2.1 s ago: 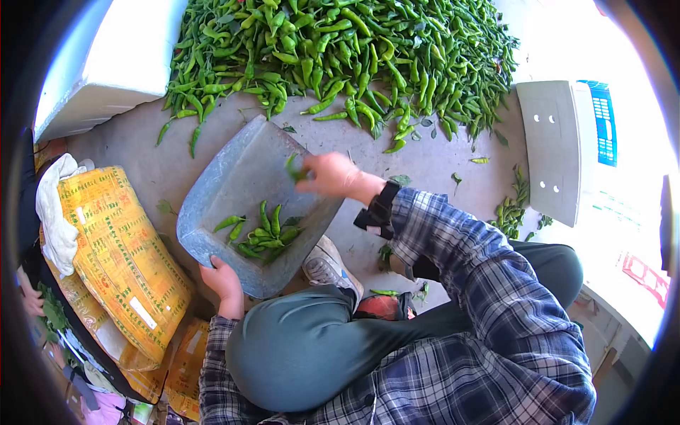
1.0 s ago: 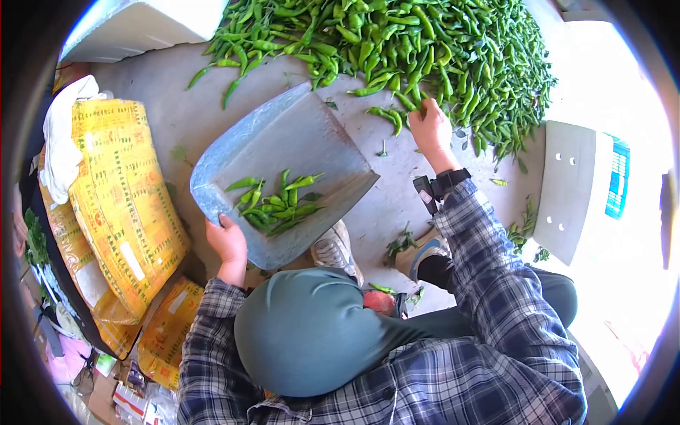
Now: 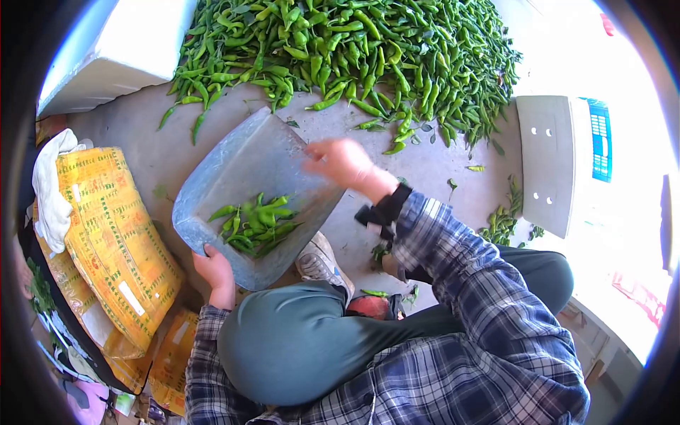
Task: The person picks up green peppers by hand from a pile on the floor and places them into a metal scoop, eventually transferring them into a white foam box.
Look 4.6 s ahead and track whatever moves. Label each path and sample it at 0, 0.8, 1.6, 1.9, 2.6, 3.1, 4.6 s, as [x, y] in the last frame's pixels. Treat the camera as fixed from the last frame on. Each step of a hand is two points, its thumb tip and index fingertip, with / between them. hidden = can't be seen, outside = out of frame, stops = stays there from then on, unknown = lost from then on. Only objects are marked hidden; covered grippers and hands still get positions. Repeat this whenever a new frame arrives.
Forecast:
right hand: [315, 161]/[317, 154] [337, 152]/[342, 148] [394, 132]/[413, 124] [414, 137]/[422, 129] [342, 136]/[345, 128] [384, 127]/[386, 121] [336, 177]/[334, 163]

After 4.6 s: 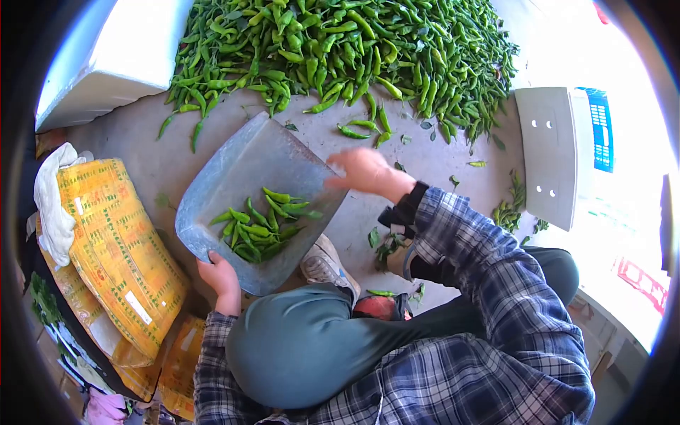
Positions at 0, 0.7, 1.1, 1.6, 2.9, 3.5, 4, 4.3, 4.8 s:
short green pepper: hidden hidden [380, 135] [375, 133] [235, 172] stops
pair of green peppers: hidden hidden hidden hidden [301, 128] [299, 127] [277, 191] hidden hidden
right hand: [337, 179]/[335, 166] [355, 144]/[348, 133] [386, 140]/[387, 134] [382, 120]/[394, 121] [348, 115]/[358, 114] [322, 129]/[320, 120] [290, 174]/[286, 152] [304, 140]/[313, 132] [340, 139]/[342, 130]

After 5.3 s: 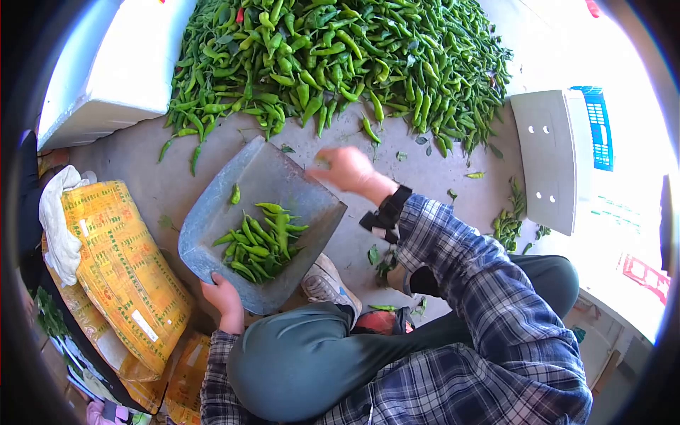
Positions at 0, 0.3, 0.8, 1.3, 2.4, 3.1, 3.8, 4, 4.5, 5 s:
metal scoop: [258, 225] [259, 225] [259, 226] [258, 225] [255, 211] [260, 224] stops
green pepper: [371, 130] [353, 131] hidden hidden hidden hidden hidden hidden hidden hidden
left hand: [213, 272]/[206, 265] [214, 274]/[206, 267] [213, 272]/[207, 268] [213, 273]/[207, 267] [216, 258]/[215, 260] [213, 272]/[206, 266] stops
right hand: [317, 167]/[327, 161] [350, 138]/[358, 136] [323, 115]/[320, 108] [307, 108]/[297, 96] [591, 143]/[594, 139] [348, 156]/[362, 152] [303, 166]/[305, 150] [336, 122]/[324, 102] [357, 144]/[354, 138] [348, 151]/[340, 147]

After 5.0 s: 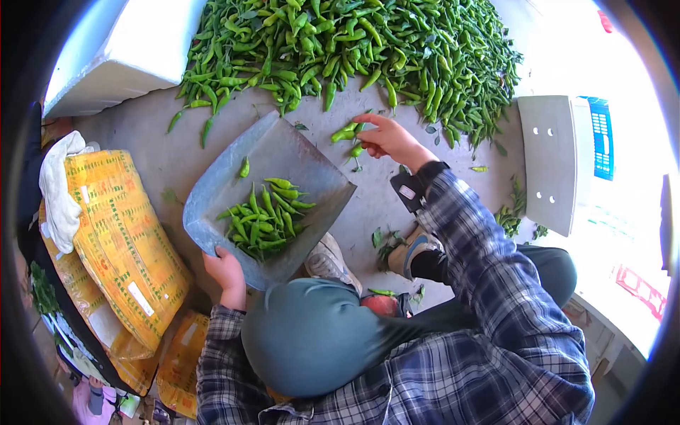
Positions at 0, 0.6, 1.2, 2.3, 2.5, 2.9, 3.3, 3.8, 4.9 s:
green pepper: [356, 151] [323, 158] [309, 215] [309, 215] [309, 215] [309, 215] [309, 215] [309, 215] hidden
green pepper: [342, 135] [342, 135] [333, 122] hidden hidden hidden hidden hidden hidden
dark green pepper: hidden hidden hidden hidden hidden hidden hidden [343, 111] [485, 148]
right hand: [363, 131]/[356, 127] [366, 153]/[362, 148] [341, 134]/[353, 122] [273, 102]/[261, 96] [292, 100]/[283, 93] [361, 143]/[360, 132] [364, 104]/[356, 95] [353, 115]/[351, 105] [499, 134]/[488, 135]

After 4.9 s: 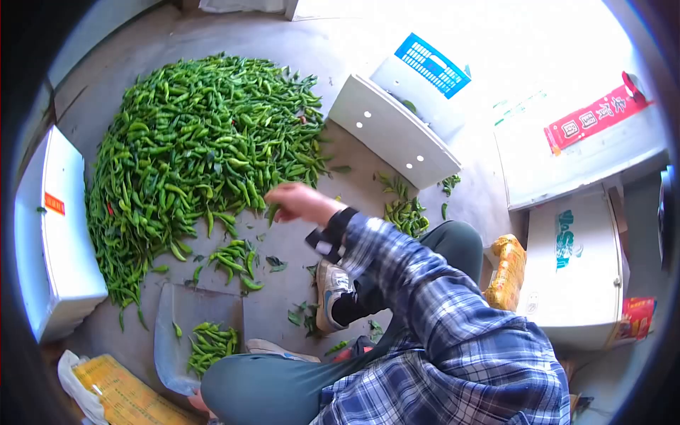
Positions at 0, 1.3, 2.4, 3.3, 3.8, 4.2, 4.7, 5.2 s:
right hand: [270, 193]/[269, 199] [193, 277]/[195, 273] [239, 285]/[244, 279] [221, 268]/[216, 257] [204, 280]/[205, 270] [192, 316]/[193, 304] [211, 304]/[214, 299] [225, 260]/[230, 256]

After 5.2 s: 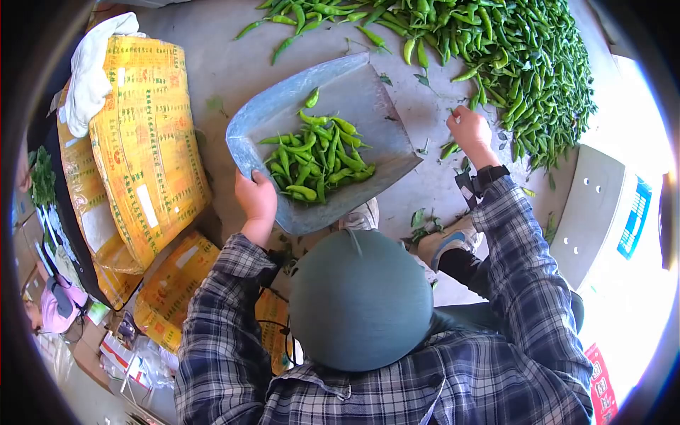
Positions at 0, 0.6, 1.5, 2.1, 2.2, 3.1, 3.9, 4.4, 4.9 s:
metal scoop: [319, 143] [323, 140] hidden hidden [323, 141] [325, 140] [349, 132] stops
green pepper: [449, 150] [449, 150] [449, 150] [417, 135] hidden hidden hidden hidden hidden
green pepper: hidden hidden hidden hidden hidden [482, 99] [356, 190] [371, 194] [336, 195]
right hand: [451, 119]/[455, 120] [473, 118]/[478, 112] [478, 152]/[474, 147] [432, 146]/[425, 145] [438, 132]/[436, 128] [479, 107]/[483, 108] [381, 184]/[368, 179] [391, 195]/[387, 193] [442, 193]/[441, 188]

